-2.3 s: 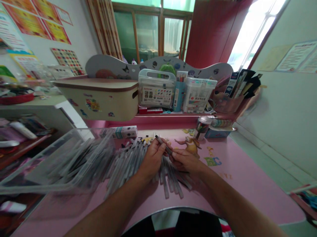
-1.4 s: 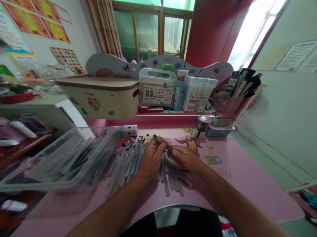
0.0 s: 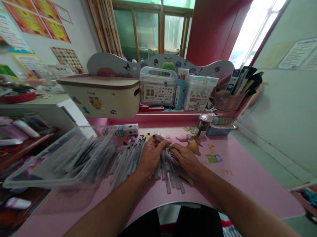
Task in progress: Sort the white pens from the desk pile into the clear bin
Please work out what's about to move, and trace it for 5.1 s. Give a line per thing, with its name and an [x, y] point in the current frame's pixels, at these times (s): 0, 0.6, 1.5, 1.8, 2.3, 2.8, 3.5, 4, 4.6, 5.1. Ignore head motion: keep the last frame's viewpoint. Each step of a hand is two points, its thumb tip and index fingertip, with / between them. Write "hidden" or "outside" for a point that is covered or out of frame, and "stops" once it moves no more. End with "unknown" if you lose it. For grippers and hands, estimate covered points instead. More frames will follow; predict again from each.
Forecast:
translucent white pen: [164, 143] [159, 157] [160, 142] [161, 142] [160, 142] [160, 142] [160, 142] [159, 141] [139, 138] [161, 154]
left hand: [169, 140]/[165, 141] [172, 149]/[171, 148] [160, 139]/[163, 139] [160, 139]/[163, 140] [160, 139]/[162, 140] [159, 139]/[162, 140] [160, 139]/[162, 140] [161, 137]/[162, 140] [137, 130]/[139, 131] [157, 137]/[160, 142]
right hand: [170, 150]/[166, 152] [177, 142]/[180, 152] [177, 142]/[177, 144] [176, 142]/[179, 149] [176, 141]/[178, 150] [175, 144]/[176, 148] [175, 142]/[177, 149] [180, 148]/[179, 144] [180, 140]/[187, 145] [173, 151]/[173, 147]

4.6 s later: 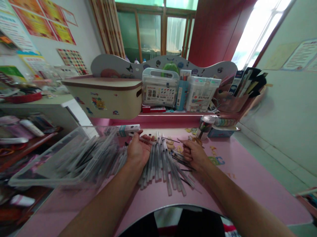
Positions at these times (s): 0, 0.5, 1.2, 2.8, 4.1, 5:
translucent white pen: [141, 138] [163, 155] [170, 163] hidden hidden hidden
thin black pen refill: [173, 140] [172, 148] hidden hidden hidden hidden
left hand: [138, 131]/[141, 131] [158, 138]/[161, 143] [169, 147]/[176, 145] [93, 134]/[91, 128] [172, 143]/[171, 142] [170, 141]/[168, 142]
right hand: [182, 141]/[189, 146] [174, 152]/[174, 148] [172, 154]/[167, 141] [184, 155]/[185, 158] [176, 151]/[174, 155] [173, 151]/[167, 152]

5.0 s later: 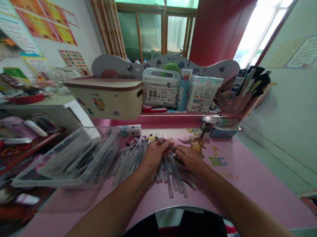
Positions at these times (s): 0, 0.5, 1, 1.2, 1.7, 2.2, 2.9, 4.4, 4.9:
left hand: [171, 142]/[169, 142] [172, 142]/[169, 143] [172, 142]/[170, 142] [171, 141]/[169, 142] [170, 141]/[167, 142] [171, 141]/[168, 143] [169, 141]/[167, 142] [171, 143]/[169, 143] [165, 137]/[163, 135]
right hand: [174, 151]/[168, 153] [176, 150]/[175, 157] [176, 151]/[174, 156] [176, 151]/[171, 154] [175, 151]/[171, 148] [174, 152]/[173, 157] [173, 152]/[169, 153] [174, 151]/[169, 156] [176, 149]/[174, 152]

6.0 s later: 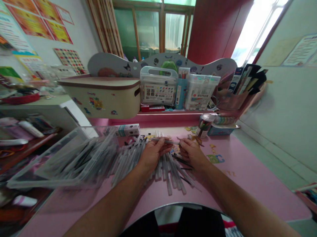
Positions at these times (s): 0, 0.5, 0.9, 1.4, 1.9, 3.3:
translucent white pen: [162, 142] [162, 142] [162, 143] [161, 142] [158, 141] [165, 163]
left hand: [166, 137]/[168, 140] [165, 137]/[167, 140] [166, 138]/[167, 141] [164, 138]/[166, 141] [160, 136]/[163, 139] [166, 146]/[168, 144]
right hand: [178, 143]/[182, 146] [177, 143]/[181, 148] [177, 144]/[180, 149] [178, 146]/[179, 145] [179, 149]/[181, 146] [181, 149]/[178, 145]

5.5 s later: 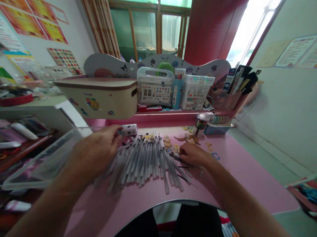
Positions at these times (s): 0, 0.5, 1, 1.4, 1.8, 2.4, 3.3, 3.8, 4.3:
translucent white pen: hidden [169, 150] [162, 142] [163, 144] [163, 143] [163, 143] [163, 144] [161, 141] [158, 162]
left hand: [131, 139]/[131, 132] [173, 151]/[174, 147] [161, 137]/[160, 138] [166, 142]/[166, 143] [166, 143]/[167, 143] [166, 142]/[166, 144] [166, 143]/[166, 143] [160, 138]/[160, 140] [170, 152]/[170, 150]
right hand: [182, 155]/[183, 157] [179, 149]/[180, 149] [174, 147]/[175, 153] [170, 154]/[168, 155] [169, 151]/[169, 157] [169, 151]/[163, 153] [169, 151]/[164, 153] [170, 150]/[167, 149] [173, 146]/[176, 152]

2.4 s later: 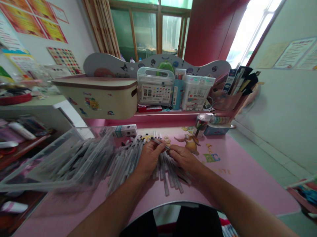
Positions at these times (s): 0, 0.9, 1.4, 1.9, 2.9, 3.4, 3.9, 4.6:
translucent white pen: [162, 144] [163, 145] [160, 142] [158, 163] [161, 144] stops
left hand: [166, 143]/[166, 145] [166, 143]/[165, 144] [160, 139]/[160, 141] [170, 153]/[170, 150] [163, 140]/[165, 143] stops
right hand: [169, 152]/[163, 154] [169, 152]/[164, 154] [170, 151]/[167, 150] [173, 147]/[176, 152] [177, 145]/[177, 146] [173, 144]/[176, 151] stops

